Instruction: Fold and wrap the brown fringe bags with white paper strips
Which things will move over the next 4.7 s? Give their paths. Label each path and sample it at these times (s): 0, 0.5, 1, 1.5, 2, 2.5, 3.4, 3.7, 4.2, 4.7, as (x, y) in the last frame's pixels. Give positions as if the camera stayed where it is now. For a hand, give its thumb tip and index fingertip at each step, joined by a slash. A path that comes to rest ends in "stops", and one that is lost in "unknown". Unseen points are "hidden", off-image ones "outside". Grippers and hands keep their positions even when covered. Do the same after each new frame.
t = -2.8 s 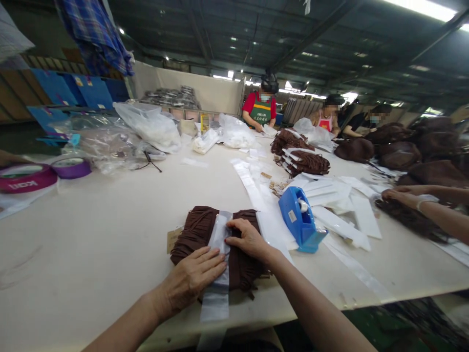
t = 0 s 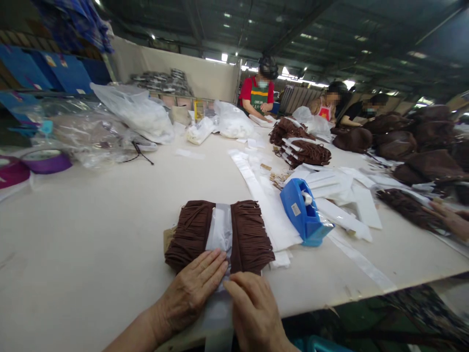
translucent white paper strip: (219, 244) (225, 249) (223, 253) (223, 251) (221, 257) (224, 255) (223, 256) (224, 248) (224, 240) (225, 236)
left hand: (213, 282)/(229, 266) (208, 242)/(218, 235) (211, 240)/(220, 234) (216, 292)/(228, 281) (220, 292)/(230, 277) (214, 292)/(230, 278) (216, 290)/(231, 278) (210, 299)/(228, 286) (218, 267)/(226, 257) (218, 261)/(229, 244)
right hand: (240, 304)/(225, 291) (237, 297)/(228, 285) (235, 307)/(220, 294) (231, 306)/(218, 301) (251, 325)/(236, 316) (231, 339)/(220, 342) (229, 344)/(219, 345) (235, 260)/(225, 271) (227, 246)/(228, 253) (230, 245)/(227, 251)

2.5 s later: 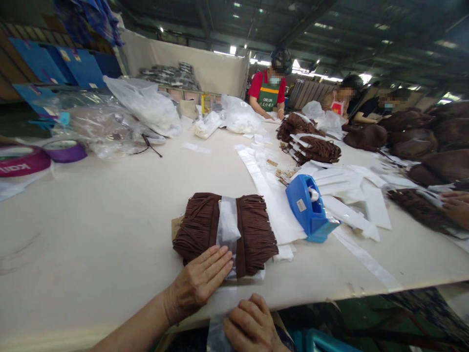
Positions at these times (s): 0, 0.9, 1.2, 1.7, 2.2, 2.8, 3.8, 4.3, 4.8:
translucent white paper strip: (227, 244) (226, 244) (228, 237) (228, 230) (228, 227) (228, 227) (228, 227) (225, 219) (226, 239)
left hand: (217, 277)/(233, 265) (220, 276)/(234, 266) (213, 283)/(231, 272) (222, 255)/(229, 245) (221, 249)/(233, 234) (219, 250)/(230, 233) (219, 251)/(230, 232) (218, 249)/(229, 234) (182, 235)/(173, 228)
right hand: (233, 320)/(223, 323) (231, 323)/(221, 324) (238, 248)/(228, 258) (230, 236)/(232, 243) (233, 235)/(230, 240) (231, 221)/(231, 217) (237, 210)/(234, 209) (225, 224)/(223, 211) (274, 235)/(278, 224)

